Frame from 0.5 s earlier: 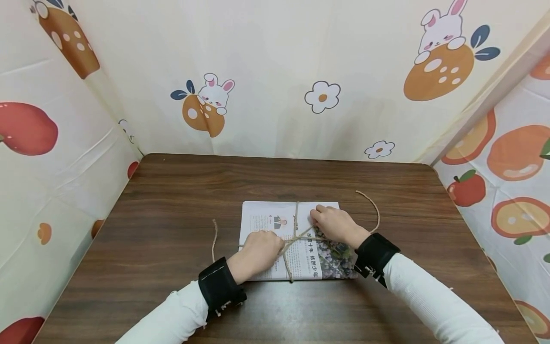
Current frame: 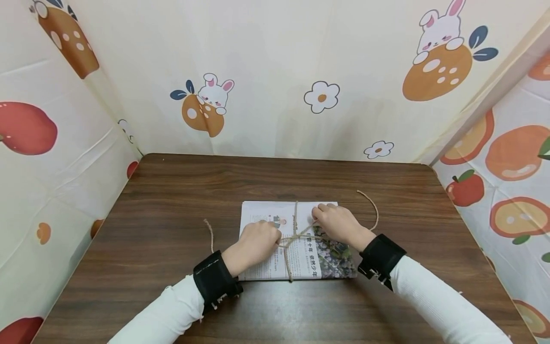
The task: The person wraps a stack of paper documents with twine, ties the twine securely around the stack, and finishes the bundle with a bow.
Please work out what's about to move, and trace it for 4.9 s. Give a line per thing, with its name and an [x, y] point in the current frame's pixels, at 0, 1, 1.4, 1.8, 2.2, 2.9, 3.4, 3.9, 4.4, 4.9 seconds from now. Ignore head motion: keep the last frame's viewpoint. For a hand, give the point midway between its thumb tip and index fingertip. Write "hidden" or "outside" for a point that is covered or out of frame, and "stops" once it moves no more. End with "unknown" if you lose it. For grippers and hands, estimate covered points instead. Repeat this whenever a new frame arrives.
left hand: [274, 244] [286, 228] [285, 221] [283, 220] [280, 219] [277, 220] [281, 218] [280, 217] [281, 219] [285, 221]
right hand: [318, 221] [336, 221] [344, 225] [350, 229] [356, 209] [327, 204] [312, 233] [289, 245] [307, 224] [297, 234]

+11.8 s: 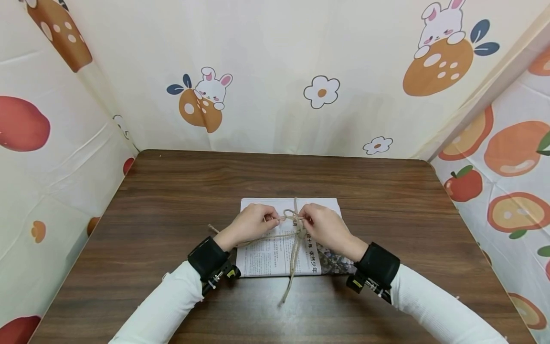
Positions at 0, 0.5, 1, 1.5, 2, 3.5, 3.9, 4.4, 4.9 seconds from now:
left hand: [278, 223] [275, 225] [271, 226] [265, 225] [253, 226] [236, 235] [237, 235] [246, 227] [274, 228]
right hand: [303, 221] [314, 220] [325, 216] [336, 214] [353, 214] [373, 226] [368, 230] [357, 229] [349, 220]

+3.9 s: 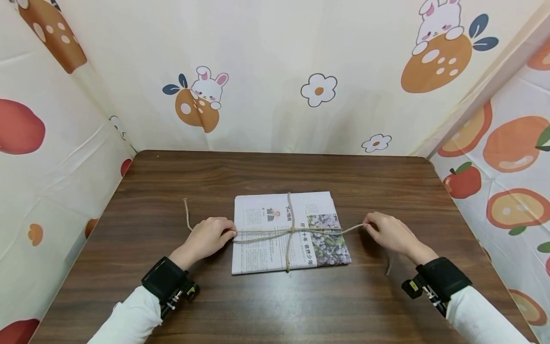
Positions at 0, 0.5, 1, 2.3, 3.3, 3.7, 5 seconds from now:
left hand: [235, 236] [243, 227] [272, 228] [281, 230] [275, 223] [280, 218] [294, 225]
right hand: [366, 229] [354, 228] [347, 220] [318, 234] [317, 230] [317, 230] [304, 200]

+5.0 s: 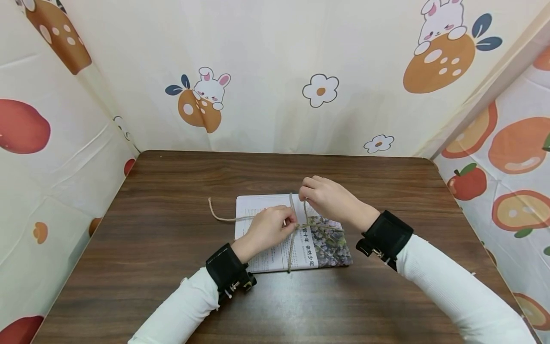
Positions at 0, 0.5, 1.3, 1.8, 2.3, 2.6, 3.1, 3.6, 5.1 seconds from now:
left hand: [295, 226] [293, 226] [291, 227] [292, 225] [290, 222] [290, 223] [284, 211] [285, 214] [247, 228]
right hand: [306, 200] [291, 199] [289, 207] [296, 215] [294, 224] [296, 226] [299, 225] [300, 224] [304, 216]

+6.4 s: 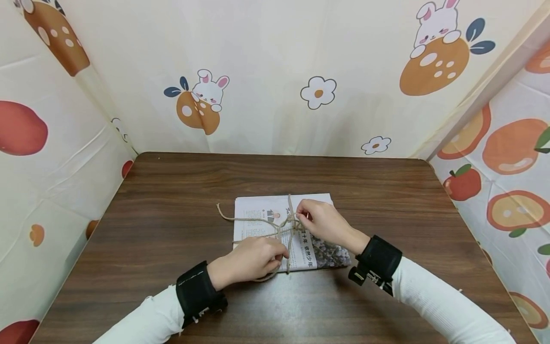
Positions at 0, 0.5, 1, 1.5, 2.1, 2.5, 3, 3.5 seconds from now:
left hand: [283, 261] [280, 232] [292, 221] [289, 219] [284, 214] [283, 213] [279, 213] [276, 216]
right hand: [299, 217] [299, 219] [297, 220] [297, 220] [283, 245] [275, 253] [280, 251] [299, 246]

